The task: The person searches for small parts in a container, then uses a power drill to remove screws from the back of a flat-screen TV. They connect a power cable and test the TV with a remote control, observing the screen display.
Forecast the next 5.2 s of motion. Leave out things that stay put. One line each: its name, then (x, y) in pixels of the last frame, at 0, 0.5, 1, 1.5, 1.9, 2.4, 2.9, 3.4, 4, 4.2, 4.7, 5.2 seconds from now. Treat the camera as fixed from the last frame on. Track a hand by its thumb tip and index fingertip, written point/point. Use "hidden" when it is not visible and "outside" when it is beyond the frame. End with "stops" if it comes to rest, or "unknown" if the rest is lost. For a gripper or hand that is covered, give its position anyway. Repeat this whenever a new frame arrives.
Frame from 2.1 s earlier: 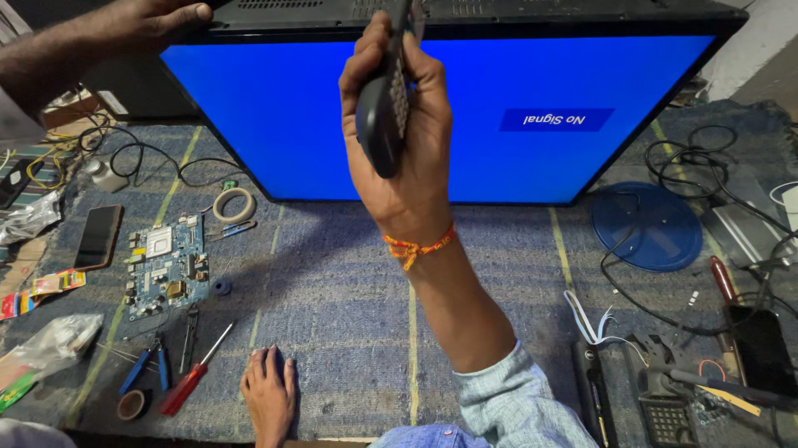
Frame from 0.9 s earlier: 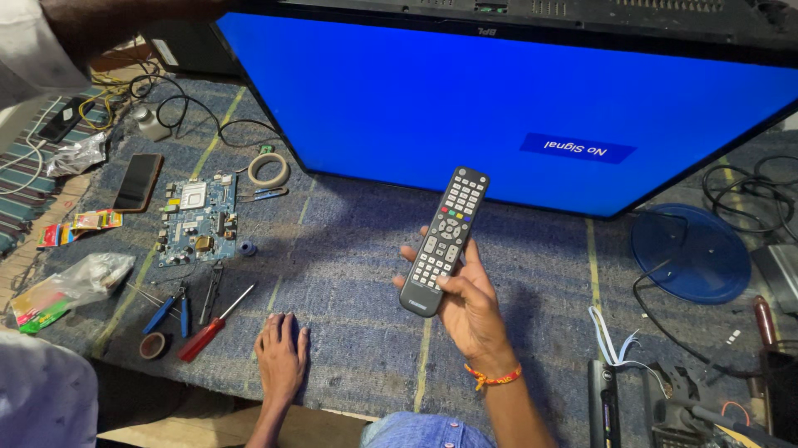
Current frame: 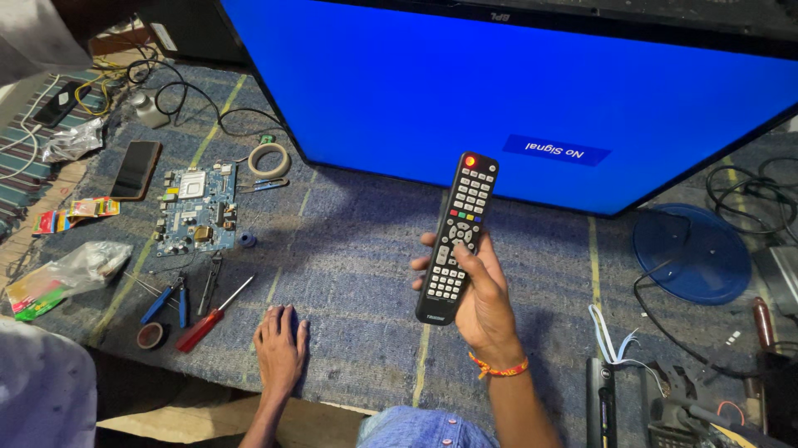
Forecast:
black TV remote control: (456, 238) (485, 115) (453, 68) (451, 71) (449, 151) (454, 250) (455, 247) (467, 206) (450, 76) (441, 76) (450, 76) (404, 231)
right hand: (458, 249)/(451, 219) (512, 101)/(481, 83) (481, 36)/(457, 32) (482, 35)/(461, 26) (443, 164)/(428, 148) (434, 290)/(453, 238) (439, 287)/(457, 234) (460, 210)/(449, 190) (477, 40)/(454, 19) (472, 42)/(446, 22) (481, 42)/(452, 22) (398, 216)/(385, 219)

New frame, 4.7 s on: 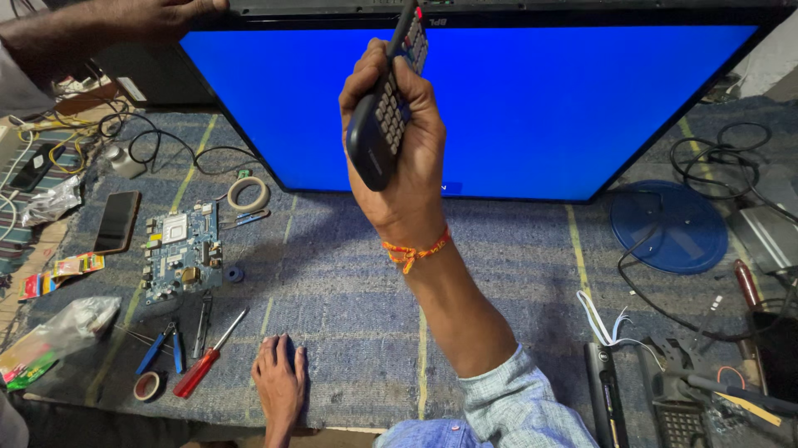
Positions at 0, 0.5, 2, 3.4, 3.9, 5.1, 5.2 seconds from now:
black TV remote control: (389, 95) (381, 244) (449, 151) (412, 194) (422, 238) (416, 109) (414, 108)
right hand: (411, 61)/(381, 46) (373, 230)/(362, 236) (471, 135)/(433, 120) (405, 184)/(397, 176) (412, 290)/(419, 216) (440, 87)/(412, 67) (434, 84)/(409, 66)

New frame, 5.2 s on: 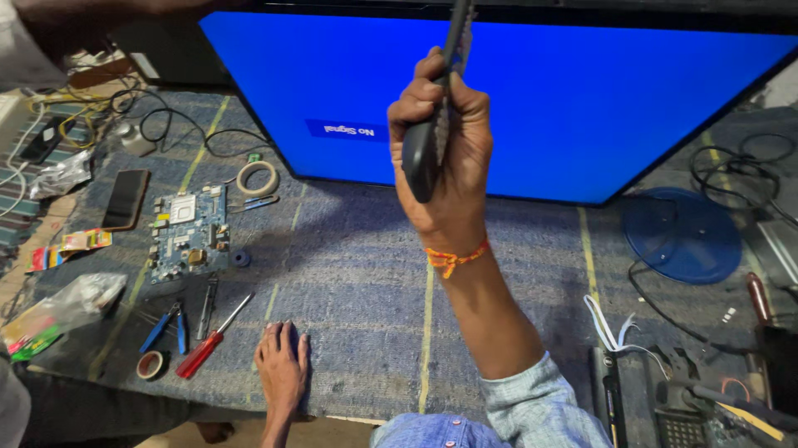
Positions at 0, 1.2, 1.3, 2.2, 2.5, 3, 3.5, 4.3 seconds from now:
black TV remote control: (439, 97) (434, 105) (425, 136) (422, 224) (432, 217) (462, 125) (451, 109) (462, 352)
left hand: (303, 337)/(285, 323) (303, 338)/(286, 323) (304, 337)/(286, 323) (305, 336)/(288, 322) (305, 337)/(287, 322) (305, 337)/(287, 324) (306, 336)/(288, 323) (360, 323)/(371, 325)
right hand: (463, 73)/(437, 53) (445, 92)/(429, 77) (424, 129)/(416, 122) (418, 261)/(423, 199) (431, 231)/(424, 208) (488, 119)/(451, 94) (479, 90)/(446, 66) (451, 355)/(454, 332)

